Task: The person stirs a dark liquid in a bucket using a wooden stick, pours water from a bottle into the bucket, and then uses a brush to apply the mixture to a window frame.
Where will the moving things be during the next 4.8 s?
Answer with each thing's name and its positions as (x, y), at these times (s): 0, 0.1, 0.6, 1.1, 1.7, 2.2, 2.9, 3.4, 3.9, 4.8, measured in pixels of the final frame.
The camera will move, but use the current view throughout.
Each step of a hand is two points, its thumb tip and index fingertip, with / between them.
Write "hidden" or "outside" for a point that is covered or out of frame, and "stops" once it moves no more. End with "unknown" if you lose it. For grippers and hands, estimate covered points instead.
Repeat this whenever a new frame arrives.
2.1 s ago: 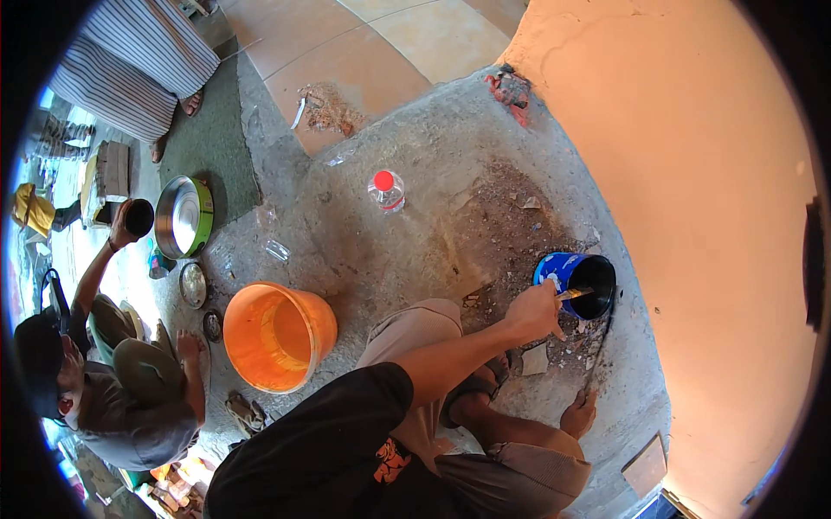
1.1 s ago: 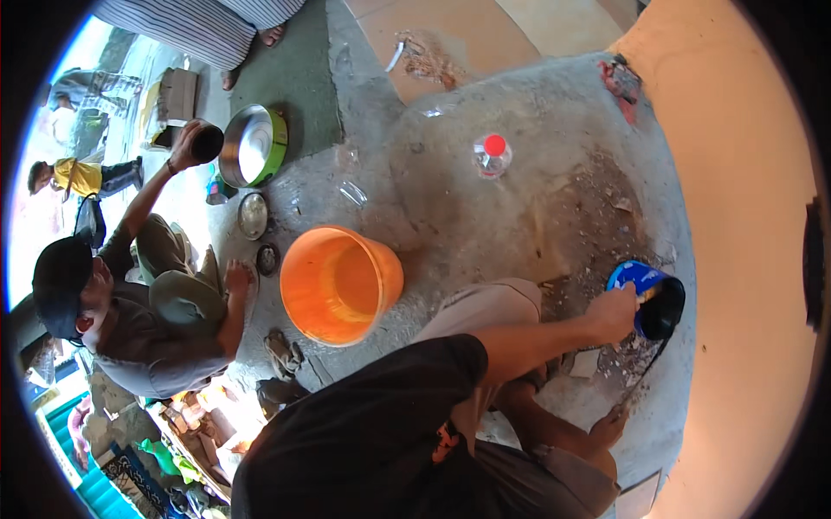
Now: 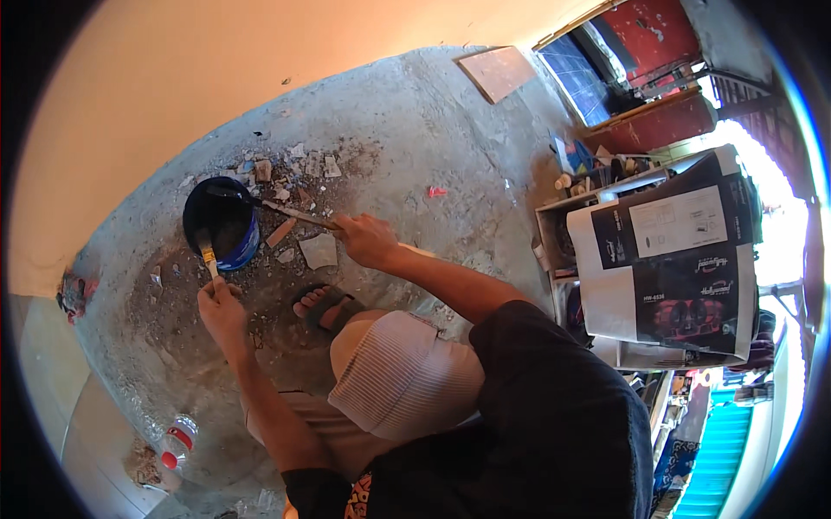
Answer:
paintbrush with red-tipped handle: (210, 262) (211, 260) (213, 260) (216, 249) (220, 248) (228, 241) (227, 236) (216, 248) (226, 244) (201, 253)
long wooden stirring stick: (331, 224) (331, 228) (300, 225) (299, 235) (297, 254) (290, 266) (290, 255) (291, 270) (233, 293) outside
left hand: (217, 274)/(221, 280) (216, 272)/(221, 279) (217, 270)/(223, 277) (221, 264)/(229, 269) (225, 264)/(229, 269) (246, 253)/(234, 261) (235, 250)/(233, 256) (228, 259)/(223, 267) (233, 257)/(234, 266) (217, 267)/(213, 268)
right hand: (336, 229)/(341, 223) (336, 231)/(339, 225) (340, 227)/(340, 218) (345, 224)/(349, 215) (347, 228)/(351, 220) (340, 210)/(338, 200) (333, 199)/(335, 185) (333, 205)/(334, 195) (317, 199)/(318, 184) (151, 404)/(137, 389)

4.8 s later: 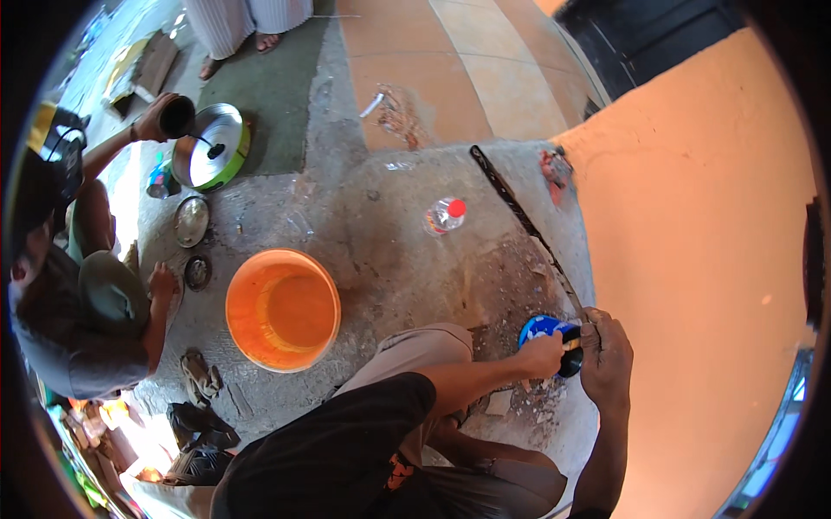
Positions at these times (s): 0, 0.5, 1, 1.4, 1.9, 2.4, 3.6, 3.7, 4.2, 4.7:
paintbrush with red-tipped handle: (570, 344) (567, 338) (564, 333) (567, 329) (566, 327) (568, 334) (584, 358) (578, 367) (594, 393) (582, 369)
long wooden stirring stick: (562, 278) (498, 258) (440, 254) (415, 279) (392, 264) (398, 263) (241, 105) (228, 91) stops
left hand: (559, 353)/(553, 344) (557, 341)/(556, 330) (552, 339)/(545, 332) (546, 338)/(540, 329) (551, 337)/(548, 328) (553, 340)/(549, 333) (566, 358)/(557, 351) (562, 366)/(553, 359) (516, 336)/(538, 309) (530, 361)/(550, 321)
right hand: (587, 322)/(590, 309) (542, 277)/(541, 257) (372, 289)/(378, 284) (361, 289)/(363, 285) (348, 274)/(351, 273) (351, 272)/(354, 269) (571, 369)/(577, 351) (566, 378)/(572, 362) (588, 389)/(591, 385) (586, 368)/(584, 363)

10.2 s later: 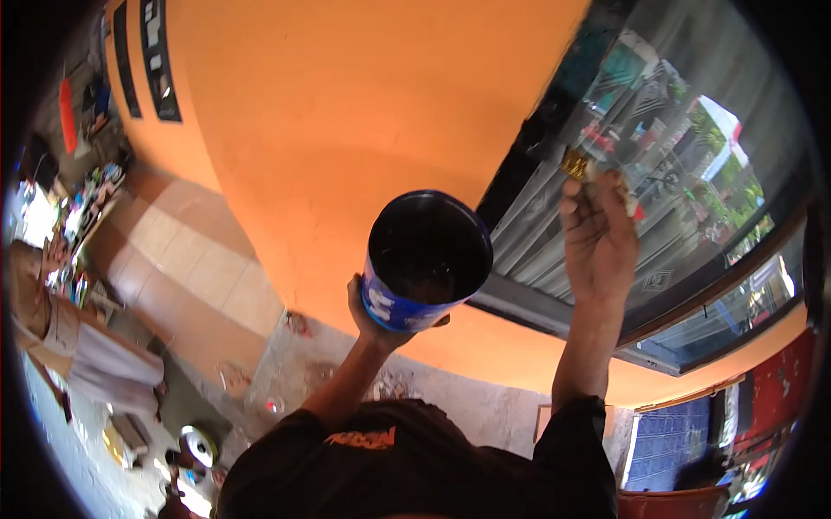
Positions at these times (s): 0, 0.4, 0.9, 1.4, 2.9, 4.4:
blue paint can: (425, 259) (415, 219) (403, 228) (385, 223) (382, 240) (370, 250)
paintbrush with red-tipped handle: (591, 175) (691, 56) (665, 58) hidden (634, 76) (369, 222)
left hand: (348, 275)/(402, 251) (344, 229)/(409, 213) (339, 234)/(395, 220) (327, 235)/(388, 219) (326, 251)/(375, 235) (305, 243)/(344, 217)
right hand: (615, 179)/(612, 171) (700, 58)/(708, 60) (663, 56)/(673, 59) unknown

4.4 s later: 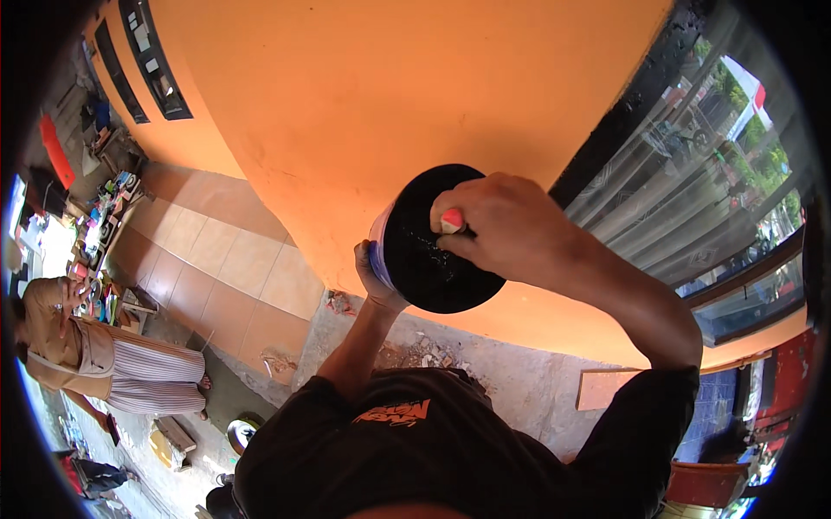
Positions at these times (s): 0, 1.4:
blue paint can: (435, 241) (401, 225)
paintbrush with red-tipped handle: (449, 223) (453, 151)
left hand: (363, 240)/(401, 205) (326, 246)/(375, 212)
right hand: (452, 228)/(453, 217) (433, 159)/(439, 158)

